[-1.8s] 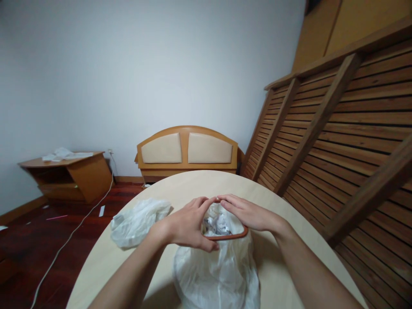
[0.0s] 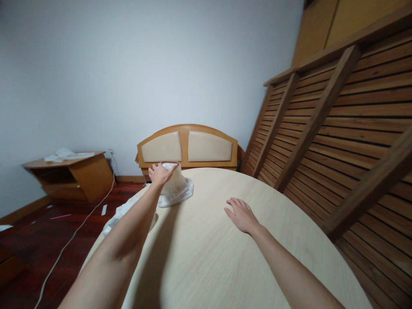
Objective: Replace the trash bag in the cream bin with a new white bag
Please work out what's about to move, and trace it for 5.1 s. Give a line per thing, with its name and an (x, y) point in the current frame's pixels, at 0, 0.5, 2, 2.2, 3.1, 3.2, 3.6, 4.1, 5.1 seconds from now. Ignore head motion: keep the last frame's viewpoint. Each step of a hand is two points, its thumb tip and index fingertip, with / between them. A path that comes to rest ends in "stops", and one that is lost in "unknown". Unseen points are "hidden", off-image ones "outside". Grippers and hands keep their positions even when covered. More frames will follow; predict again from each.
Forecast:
left hand: (177, 165)/(162, 165) (213, 232)/(212, 220) (210, 232)/(211, 217) unknown
right hand: (226, 208)/(227, 203) (221, 218)/(222, 209) (218, 229)/(217, 213) stops

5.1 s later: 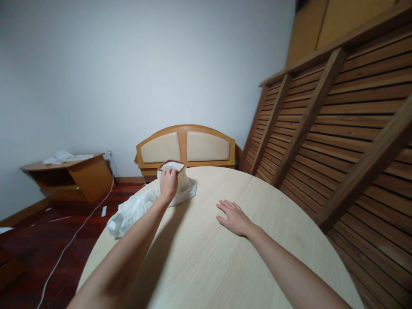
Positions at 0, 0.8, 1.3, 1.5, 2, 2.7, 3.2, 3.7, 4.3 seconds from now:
small cream bin: (177, 182) (202, 195) (206, 200) (209, 210) (213, 221) (214, 226) (216, 228) (216, 229) (218, 230)
brown bin rim ring: (172, 167) (196, 175) (206, 182) (209, 189) (212, 198) (213, 201) (218, 201) (222, 203) (223, 203)
white trash bag with paper waste: (180, 186) (204, 203) (206, 212) (210, 225) (213, 238) (212, 244) (214, 246) (212, 248) (212, 250)
left hand: (176, 175)/(178, 173) (200, 184)/(201, 184) (204, 194)/(205, 195) (203, 203)/(206, 206) (210, 215)/(210, 181) (206, 225)/(207, 180) (213, 226)/(209, 175) (220, 228)/(211, 173) (220, 224)/(210, 174)
right hand: (217, 217)/(216, 205) (225, 206)/(224, 209) (226, 177)/(225, 178) (215, 192)/(214, 176) (213, 219)/(210, 184) (207, 224)/(204, 190) (214, 223)/(207, 187) (214, 220)/(205, 186) (209, 217)/(205, 186)

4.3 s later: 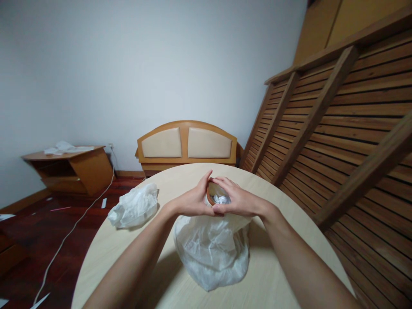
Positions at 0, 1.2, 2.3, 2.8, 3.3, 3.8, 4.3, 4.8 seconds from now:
brown bin rim ring: (227, 197) (229, 196) (222, 197) (216, 198) stops
left hand: (222, 218)/(213, 169) (224, 215)/(220, 179) (218, 217)/(203, 179) (209, 228)/(199, 192) (212, 229)/(203, 194) (209, 231)/(194, 188) (203, 215)/(202, 211) (206, 214)/(205, 211)
right hand: (212, 211)/(207, 181) (215, 209)/(211, 179) (215, 216)/(210, 180) (216, 222)/(211, 183) (214, 222)/(209, 185) (214, 221)/(209, 185) (209, 218)/(210, 216) (210, 214)/(209, 214)

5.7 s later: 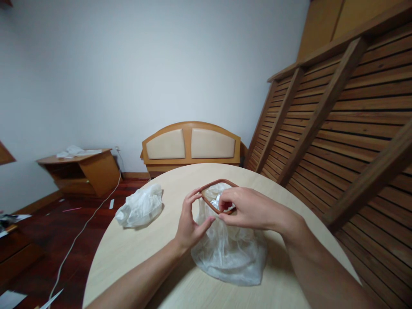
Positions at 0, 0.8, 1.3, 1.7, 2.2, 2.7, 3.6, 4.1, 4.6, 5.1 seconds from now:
small cream bin: (221, 225) (221, 224) (222, 224) (222, 224) (221, 223) (221, 222) (220, 217) (220, 216) (217, 211) (215, 209)
brown bin rim ring: (221, 197) (221, 194) (222, 190) (221, 192) (220, 195) (221, 194) (221, 190) (223, 184) (246, 175) (260, 192)
white trash bag with paper waste: (226, 240) (227, 240) (227, 239) (228, 240) (227, 242) (226, 243) (222, 236) (221, 235) (218, 228) (216, 226)
left hand: (212, 216)/(202, 196) (215, 221)/(214, 208) (213, 219)/(215, 206) (213, 218)/(219, 208) (212, 218)/(215, 210) (211, 218)/(214, 213) (203, 208)/(207, 207) (204, 209)/(209, 204) (202, 205)/(207, 202) (202, 203)/(206, 201)
right hand: (222, 215)/(223, 215) (221, 210)/(220, 216) (223, 202)/(223, 208) (220, 205)/(219, 209) (229, 213)/(228, 212) (219, 213)/(217, 210) (234, 207)/(232, 209) (234, 199)/(232, 200) (249, 185)/(250, 187) (257, 195)/(257, 196)

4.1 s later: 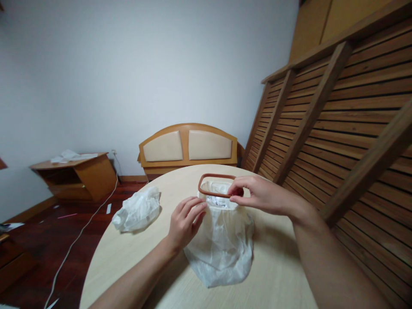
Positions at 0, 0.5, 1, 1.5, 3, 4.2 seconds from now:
small cream bin: (217, 217) (214, 212) (212, 210) (211, 209) (210, 206) (211, 205)
brown bin rim ring: (218, 185) (242, 176) (257, 191) (265, 186) stops
white trash bag with paper waste: (219, 235) (215, 229) (214, 227) (213, 226) (217, 217) (218, 213)
left hand: (202, 211)/(207, 205) (199, 206)/(204, 203) (199, 205)/(203, 202) (199, 205)/(203, 202) (196, 208)/(204, 197) (200, 212)/(206, 196)
right hand: (230, 199)/(228, 200) (245, 185)/(247, 187) (254, 194)/(253, 195) (258, 195)/(255, 191) (237, 184)/(239, 187) (216, 203)/(211, 199)

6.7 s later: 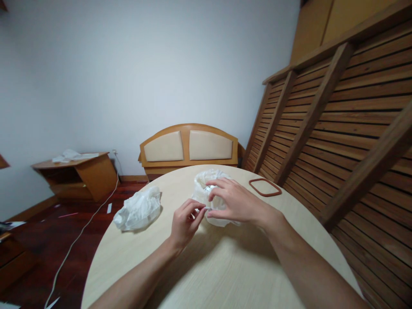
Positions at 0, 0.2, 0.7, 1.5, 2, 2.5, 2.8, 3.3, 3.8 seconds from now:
white trash bag with paper waste: (216, 199) (216, 199) (219, 197) (218, 203) (224, 199) (226, 196) (228, 201) (219, 220) (219, 220)
left hand: (204, 209)/(206, 210) (205, 210)/(206, 211) (200, 205)/(201, 205) (198, 203)/(200, 203) (195, 198)/(197, 197) (200, 165)/(202, 166) (219, 191)/(220, 189) (206, 195)/(205, 197) (205, 185)/(207, 185)
right hand: (207, 215)/(209, 202) (210, 208)/(211, 207) (225, 183)/(225, 186) (213, 204)/(211, 200) (226, 185)/(223, 188) (229, 187)/(229, 194) (234, 196)/(236, 202) (230, 184)/(227, 184) (225, 180)/(222, 176)

